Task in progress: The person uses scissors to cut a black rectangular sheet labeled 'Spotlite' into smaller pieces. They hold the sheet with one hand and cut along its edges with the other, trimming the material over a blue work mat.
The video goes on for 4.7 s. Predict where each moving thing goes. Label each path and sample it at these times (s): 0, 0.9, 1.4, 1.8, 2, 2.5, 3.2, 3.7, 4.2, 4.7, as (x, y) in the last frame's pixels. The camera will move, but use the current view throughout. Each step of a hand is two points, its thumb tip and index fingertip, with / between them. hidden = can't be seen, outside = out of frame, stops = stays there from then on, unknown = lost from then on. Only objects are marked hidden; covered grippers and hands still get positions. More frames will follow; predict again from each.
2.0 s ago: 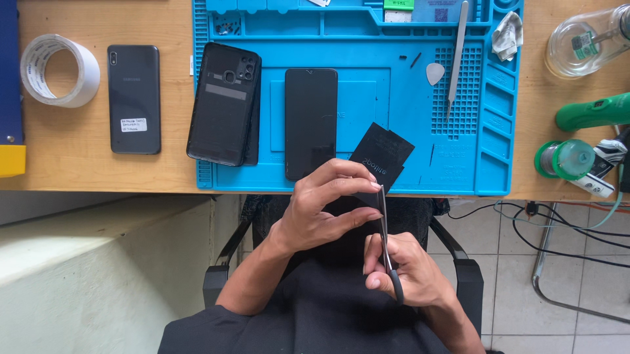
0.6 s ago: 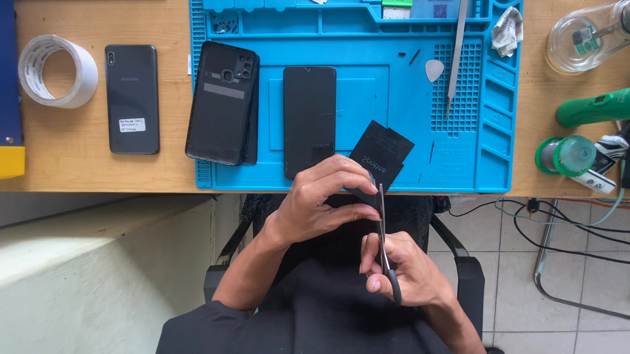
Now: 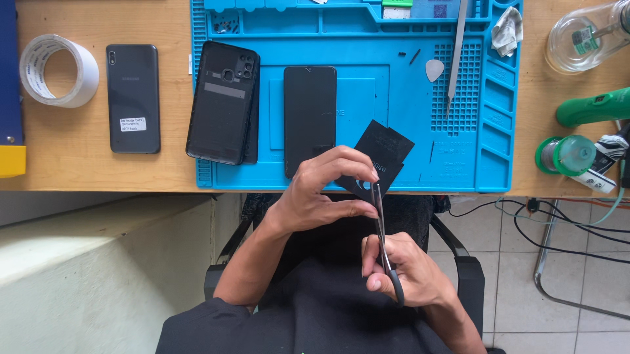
black-handled scissors: (383, 241) (385, 243) (384, 245) (381, 245) (381, 245) (379, 248) (371, 253) (376, 250) stops
thin black strip: (374, 197) (377, 203) (374, 205) (372, 207) (372, 207) (370, 212) hidden hidden hidden hidden
left hand: (374, 217)/(375, 181) (378, 218)/(372, 190) (375, 221)/(370, 196) (374, 223)/(367, 198) (374, 223)/(367, 199) (371, 224)/(371, 202) (362, 243)/(372, 220) (367, 240)/(375, 227) (368, 242)/(372, 229) (367, 244)/(379, 225)
right hand: (367, 283)/(367, 274) (374, 286)/(370, 275) (370, 287)/(369, 276) (366, 283)/(369, 279) (364, 285)/(369, 279) (366, 293)/(368, 279) (363, 300)/(371, 290) (365, 292)/(376, 286) (378, 303)/(371, 285) (373, 300)/(374, 284)

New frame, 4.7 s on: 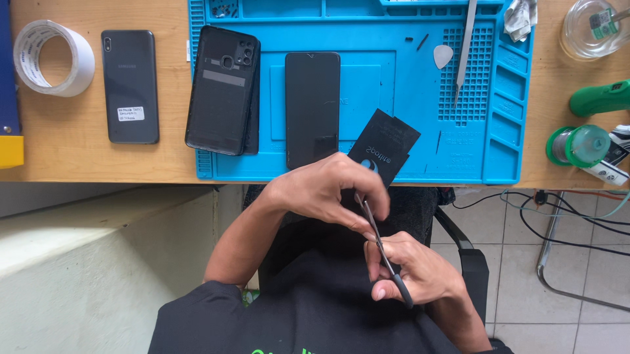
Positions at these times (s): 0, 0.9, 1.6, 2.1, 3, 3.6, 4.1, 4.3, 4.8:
black-handled scissors: (380, 246) (383, 246) (385, 260) (408, 264) (476, 227) (455, 222) (438, 218) (448, 228) (444, 229)
thin black strip: hidden (369, 201) (375, 228) (374, 233) (404, 259) (400, 259) (388, 257) (384, 246) (381, 240)
left hand: (370, 238)/(382, 218) (375, 227)/(367, 163) (374, 241)/(371, 222) (366, 240)/(366, 226) (390, 262)/(392, 270) (389, 236)/(391, 247) (383, 231)/(388, 242) (378, 240)/(386, 228) (383, 250)/(384, 232)
right hand: (375, 295)/(376, 278) (375, 292)/(374, 278) (393, 313)/(376, 291) (424, 324)/(405, 304) (414, 258)/(436, 253) (406, 265)/(428, 259) (392, 260)/(416, 253) (392, 254)/(418, 255) (387, 250)/(408, 251)

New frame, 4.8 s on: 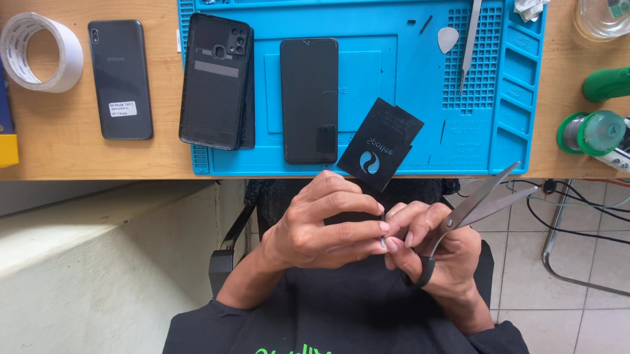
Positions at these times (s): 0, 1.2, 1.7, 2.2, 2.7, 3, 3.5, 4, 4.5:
black-handled scissors: (449, 223) (382, 235) (397, 215) (420, 202) (507, 186) (484, 169) (464, 167) stops
thin black strip: (383, 236) (358, 176) (408, 62) (406, 63) (432, 119) (418, 172) (409, 177) (401, 178) (405, 174)
left hand: (385, 246)/(386, 227) (358, 183)/(360, 162) (345, 144)/(344, 139) (396, 85)/(399, 62) (415, 107)/(429, 116) (408, 159)/(422, 160) (409, 164)/(418, 153) (398, 162)/(402, 152) (397, 164)/(407, 162)
right hand: (389, 246)/(411, 246) (371, 275)/(360, 255) (380, 253)/(372, 241) (401, 236)/(387, 221) (444, 197)/(459, 187) (421, 183)/(442, 180) (408, 182)/(424, 180) (404, 186)/(423, 181) (410, 182)/(425, 180)

